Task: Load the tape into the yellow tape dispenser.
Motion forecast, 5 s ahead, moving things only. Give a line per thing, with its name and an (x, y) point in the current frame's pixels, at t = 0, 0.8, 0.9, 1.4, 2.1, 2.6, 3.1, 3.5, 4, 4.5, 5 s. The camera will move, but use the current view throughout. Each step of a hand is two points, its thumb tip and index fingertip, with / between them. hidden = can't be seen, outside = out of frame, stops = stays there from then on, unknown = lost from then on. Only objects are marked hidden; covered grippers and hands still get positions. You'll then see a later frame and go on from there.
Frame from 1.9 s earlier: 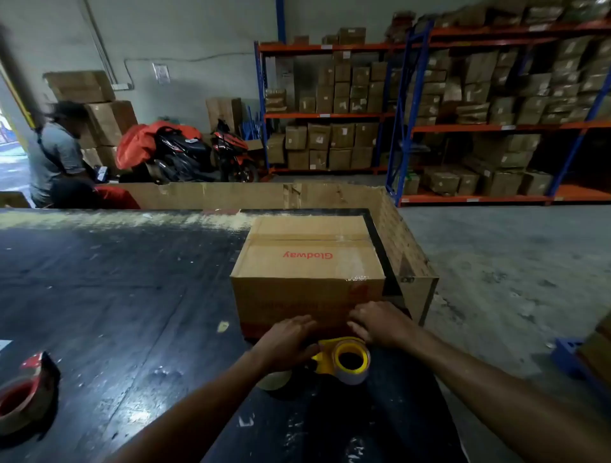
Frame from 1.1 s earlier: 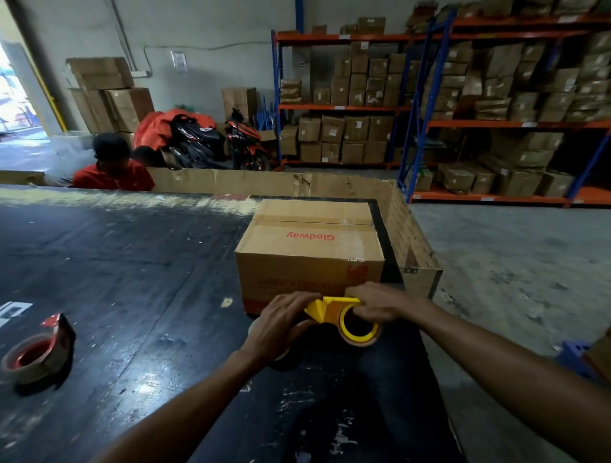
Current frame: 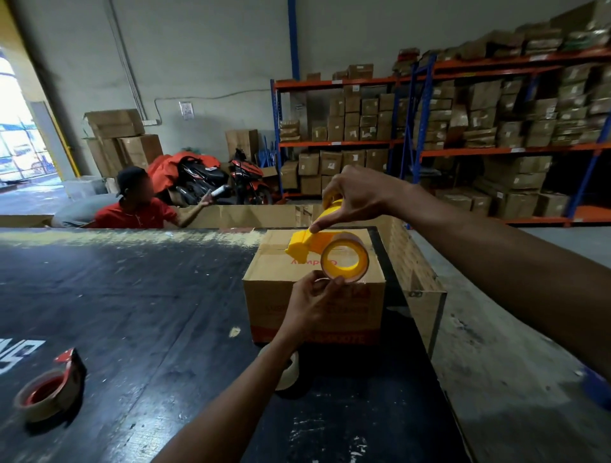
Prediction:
yellow tape dispenser: (323, 247) (337, 243) (336, 245) (333, 250) (324, 259) (319, 256) (316, 244) (311, 240) (302, 226) (315, 230) (303, 213)
empty white tape core: (345, 259) (367, 374) (362, 373) (359, 367) stops
roll of clear tape: (282, 369) (282, 369) (282, 369) (282, 369) (281, 359) (321, 318) (335, 267) (328, 258) (317, 246) (327, 249) (302, 230)
left hand: (341, 278)/(340, 274) (361, 371)/(353, 399) (355, 371)/(347, 399) (350, 366)/(336, 390) (302, 366)/(259, 345) (342, 340)/(304, 295) (360, 282)/(309, 245) (352, 270)/(303, 237) (344, 253)/(292, 223) (337, 277)/(302, 235) (340, 254)/(295, 226)
right hand: (313, 226)/(331, 213) (328, 217)/(349, 212) (327, 219)/(348, 215) (323, 222)/(345, 220) (314, 234)/(335, 230) (309, 232)/(329, 225) (311, 215)/(329, 215) (308, 208)/(327, 209) (312, 234)/(317, 217) (318, 235)/(316, 214) (308, 221)/(312, 205)

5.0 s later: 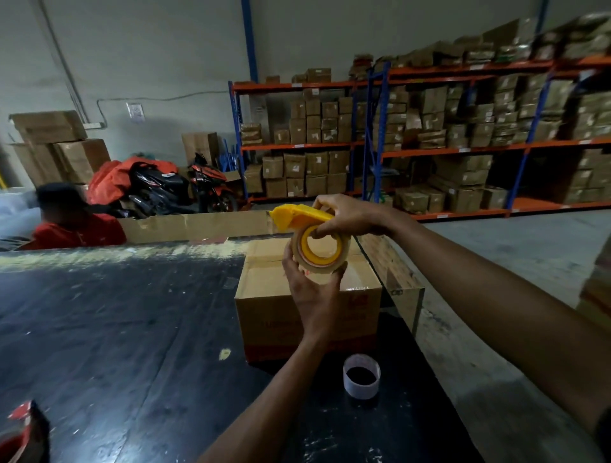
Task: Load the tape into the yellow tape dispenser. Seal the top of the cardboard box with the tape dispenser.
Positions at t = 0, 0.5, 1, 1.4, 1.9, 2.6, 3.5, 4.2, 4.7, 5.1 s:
yellow tape dispenser: (306, 226) (320, 232) (327, 233) (330, 227) (352, 242) (353, 255) (342, 267) stops
roll of clear tape: (320, 247) (334, 252) (343, 252) (343, 248) (365, 261) (368, 276) (358, 284) (357, 277) stops
left hand: (346, 266)/(296, 240) (310, 265)/(327, 268) (314, 257)/(319, 261) (316, 243)/(324, 252) (317, 232)/(323, 245) (328, 247)/(332, 256) (331, 238)/(331, 242) (339, 242)/(336, 244) (336, 244)/(329, 238) (334, 258)/(342, 249)
right hand: (310, 234)/(311, 216) (325, 241)/(316, 216) (332, 239)/(323, 214) (335, 239)/(323, 204) (352, 248)/(345, 217) (342, 254)/(352, 246) (336, 260)/(353, 260) (336, 259)/(350, 254) stops

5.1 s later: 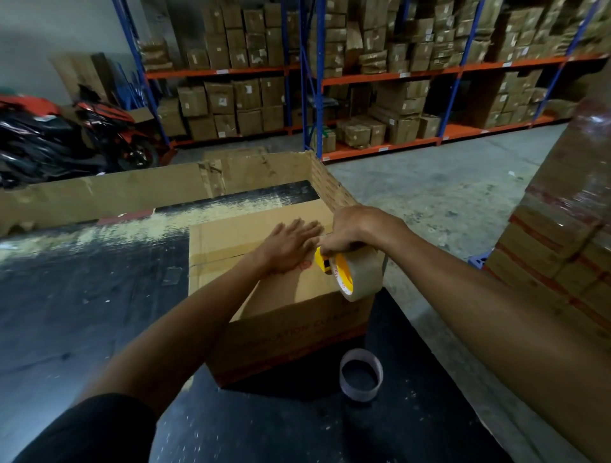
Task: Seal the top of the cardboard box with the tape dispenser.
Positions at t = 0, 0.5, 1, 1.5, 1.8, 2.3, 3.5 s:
yellow tape dispenser: (329, 263) (335, 272) (345, 287) (356, 302) (354, 305) (363, 309) (255, 406)
roll of clear tape: (358, 273) (364, 283) (375, 301) (386, 321) (384, 328) (396, 332) (275, 414)
left hand: (310, 240)/(317, 224) (317, 248)/(318, 224) (328, 252)/(330, 231) (335, 262)/(339, 240) (335, 262)/(339, 240) (334, 261)/(339, 240) (250, 268)/(247, 251)
right hand: (320, 251)/(340, 241) (328, 260)/(351, 247) (337, 275)/(356, 254) (344, 289)/(368, 273) (344, 298)/(371, 288) (352, 297)/(382, 291) (261, 402)/(254, 381)

